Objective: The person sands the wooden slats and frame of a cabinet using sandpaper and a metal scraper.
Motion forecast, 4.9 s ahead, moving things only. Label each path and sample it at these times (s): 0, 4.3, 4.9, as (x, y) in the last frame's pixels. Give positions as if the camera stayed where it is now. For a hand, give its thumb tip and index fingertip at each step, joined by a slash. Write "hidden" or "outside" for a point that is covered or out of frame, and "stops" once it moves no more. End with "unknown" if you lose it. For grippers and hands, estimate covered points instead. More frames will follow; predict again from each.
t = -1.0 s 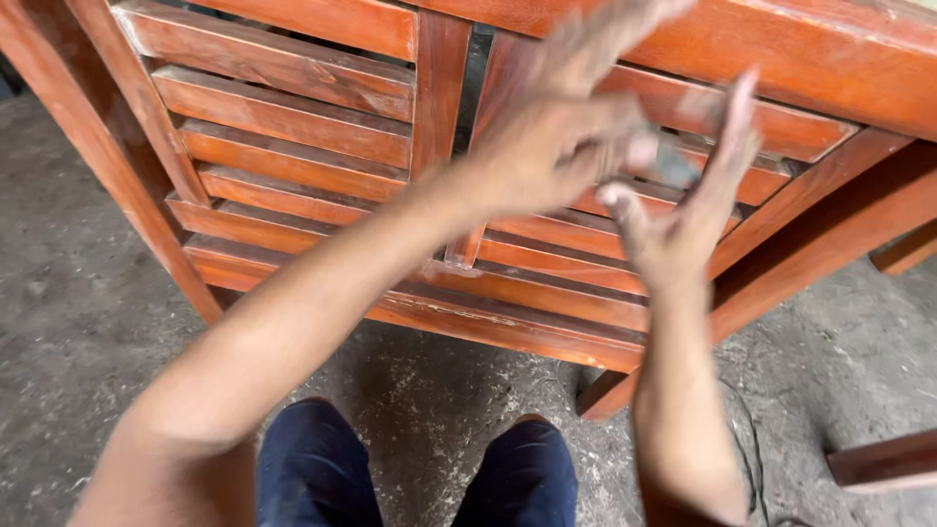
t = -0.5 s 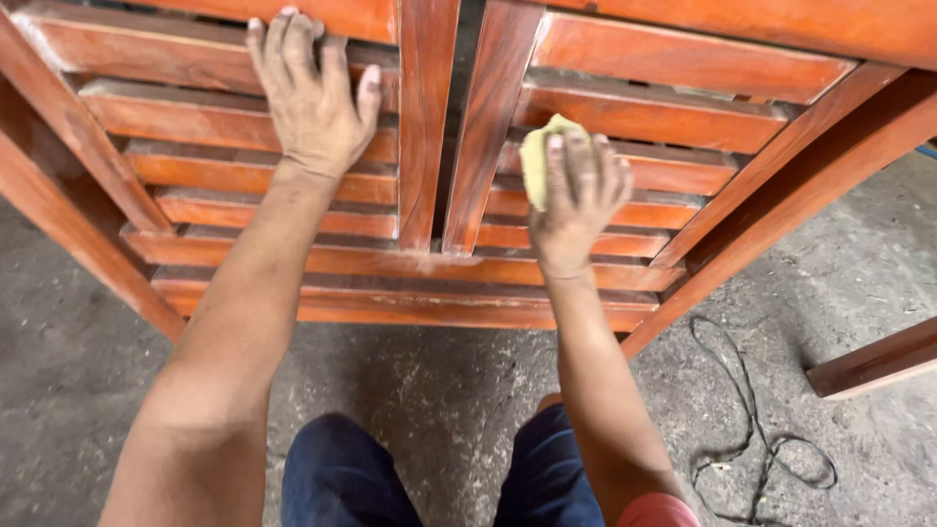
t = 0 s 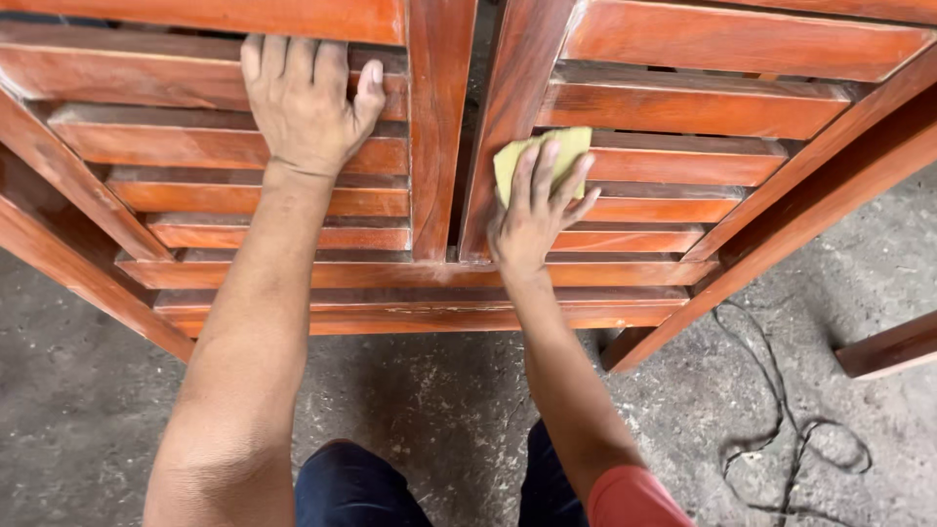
folded yellow and gray sandpaper: (536, 164) (482, 284) (442, 252)
right hand: (519, 193)/(537, 148) (467, 277)/(473, 274) (443, 241)/(452, 249)

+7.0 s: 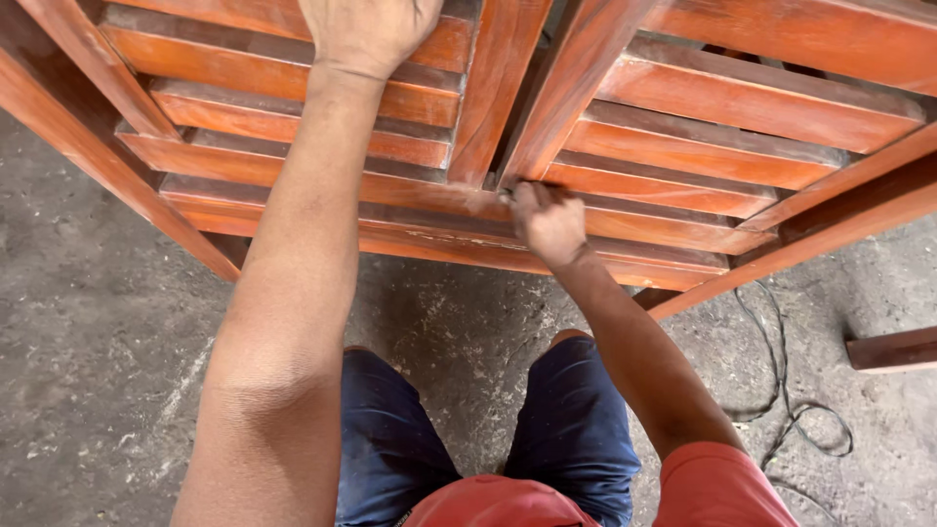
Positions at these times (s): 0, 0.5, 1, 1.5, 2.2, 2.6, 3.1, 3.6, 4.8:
folded yellow and gray sandpaper: (509, 196) (554, 204) (567, 189) (564, 201) (561, 189) (559, 190) (570, 173) (579, 172) (648, 88)
right hand: (516, 197)/(521, 199) (562, 187)/(569, 206) (576, 183)/(581, 189) (562, 184)/(571, 194) (564, 178)/(572, 184) (568, 181)/(574, 190) (573, 171)/(584, 182) (576, 155)/(584, 167) (649, 78)/(651, 96)

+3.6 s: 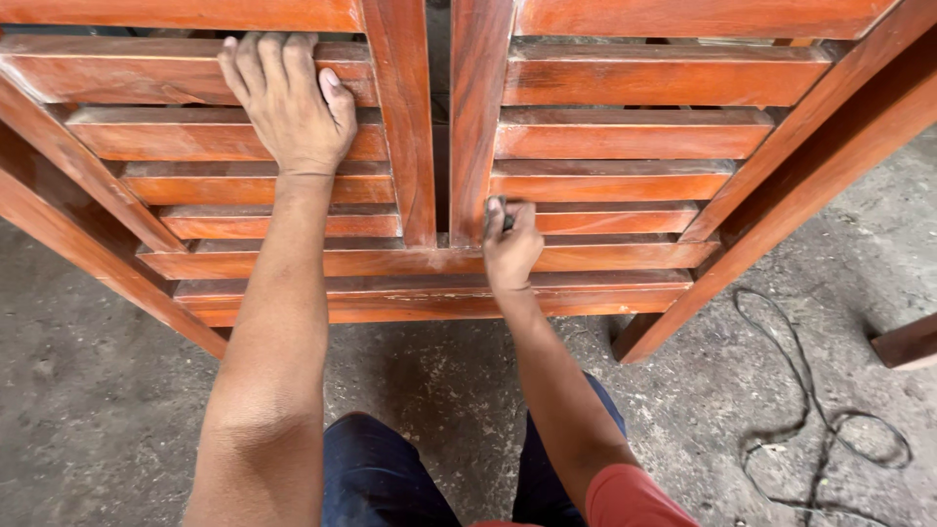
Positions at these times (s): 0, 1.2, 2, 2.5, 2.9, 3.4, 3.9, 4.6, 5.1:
folded yellow and gray sandpaper: (501, 215) (524, 140) (516, 162) (537, 131) (507, 144) (530, 149) (502, 144) (494, 179) (486, 124)
left hand: (324, 71)/(307, 33) (320, 72)/(303, 39) (320, 71)/(301, 31) (315, 78)/(294, 23) (314, 69)/(300, 35) (340, 61)/(310, 53) (349, 65)/(313, 54) (320, 60)/(298, 39) (322, 65)/(299, 36)
right hand: (495, 201)/(504, 211) (523, 133)/(528, 145) (510, 146)/(522, 165) (520, 130)/(544, 138) (509, 132)/(533, 141) (519, 130)/(532, 146) (496, 132)/(510, 159) (492, 163)/(503, 181) (497, 130)/(503, 132)

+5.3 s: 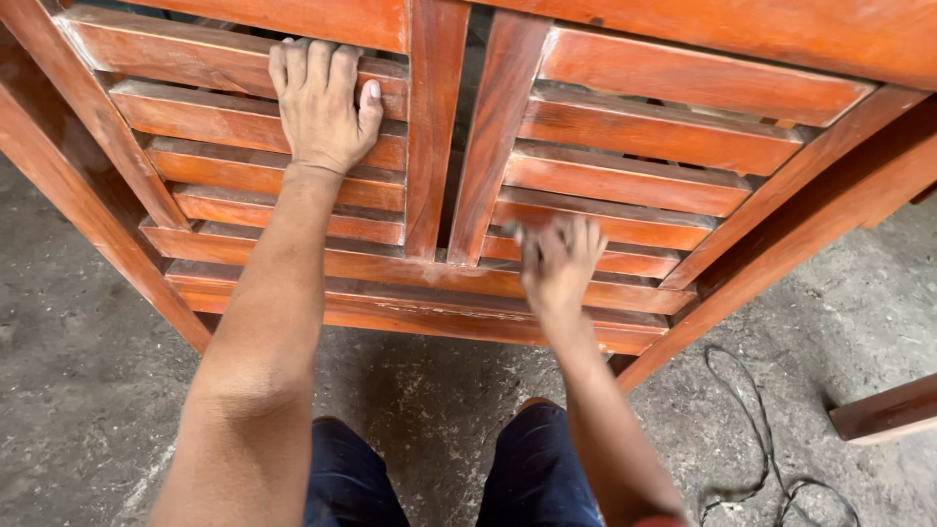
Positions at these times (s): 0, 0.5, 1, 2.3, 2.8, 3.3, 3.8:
folded yellow and gray sandpaper: (515, 231) (552, 341) (542, 70) (526, 75) (539, 51) (517, 164) (494, 206)
left hand: (372, 82)/(356, 48) (549, 385)/(523, 301) (529, 113)/(560, 60) (552, 92)/(564, 50) (555, 94)/(565, 49) (525, 186)/(538, 147) (513, 234)/(521, 203)
right hand: (526, 232)/(533, 242) (558, 327)/(558, 307) (674, 138)/(720, 100) (619, 157)/(692, 107) (630, 153)/(686, 105) (630, 145)/(683, 102) (636, 169)/(673, 124)

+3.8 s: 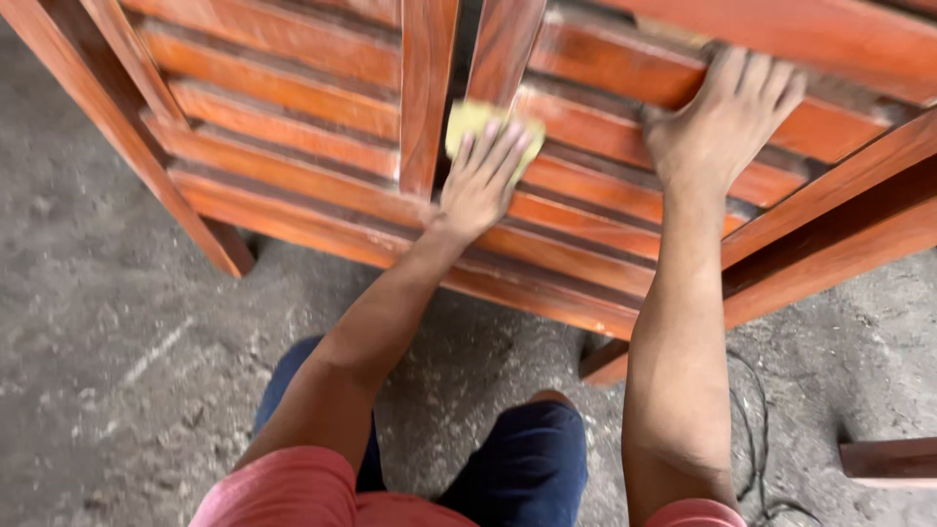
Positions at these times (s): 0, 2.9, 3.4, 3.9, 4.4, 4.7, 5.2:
folded yellow and gray sandpaper: (492, 138) (249, 205) (175, 184) (312, 208) (420, 268) (305, 216) (48, 127)
left hand: (509, 175)/(522, 140) (255, 196)/(224, 191) (198, 178)/(180, 174) (325, 216)/(305, 203) (440, 267)/(415, 259) (325, 207)/(300, 202) (84, 104)/(81, 97)

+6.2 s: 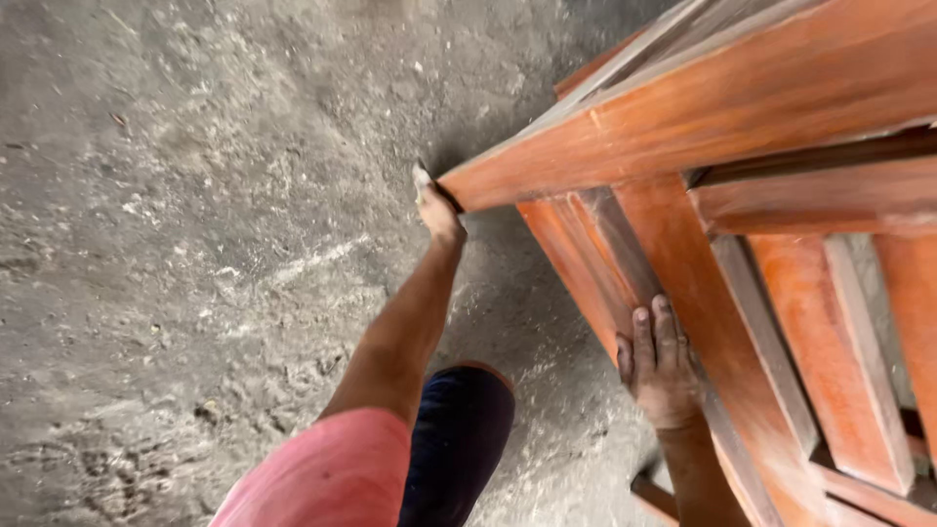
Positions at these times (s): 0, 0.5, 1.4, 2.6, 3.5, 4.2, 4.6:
folded yellow and gray sandpaper: (425, 183) (437, 189) (455, 168) hidden (713, 299) (665, 473) (676, 512)
left hand: (423, 175)/(419, 164) (444, 185)/(448, 182) (444, 172)/(460, 157) unknown
right hand: (622, 335)/(643, 306) (619, 317)/(643, 286) (625, 312)/(643, 277) (639, 333)/(664, 274) (600, 423)/(683, 419) (626, 478)/(691, 480) (687, 525)/(686, 517)

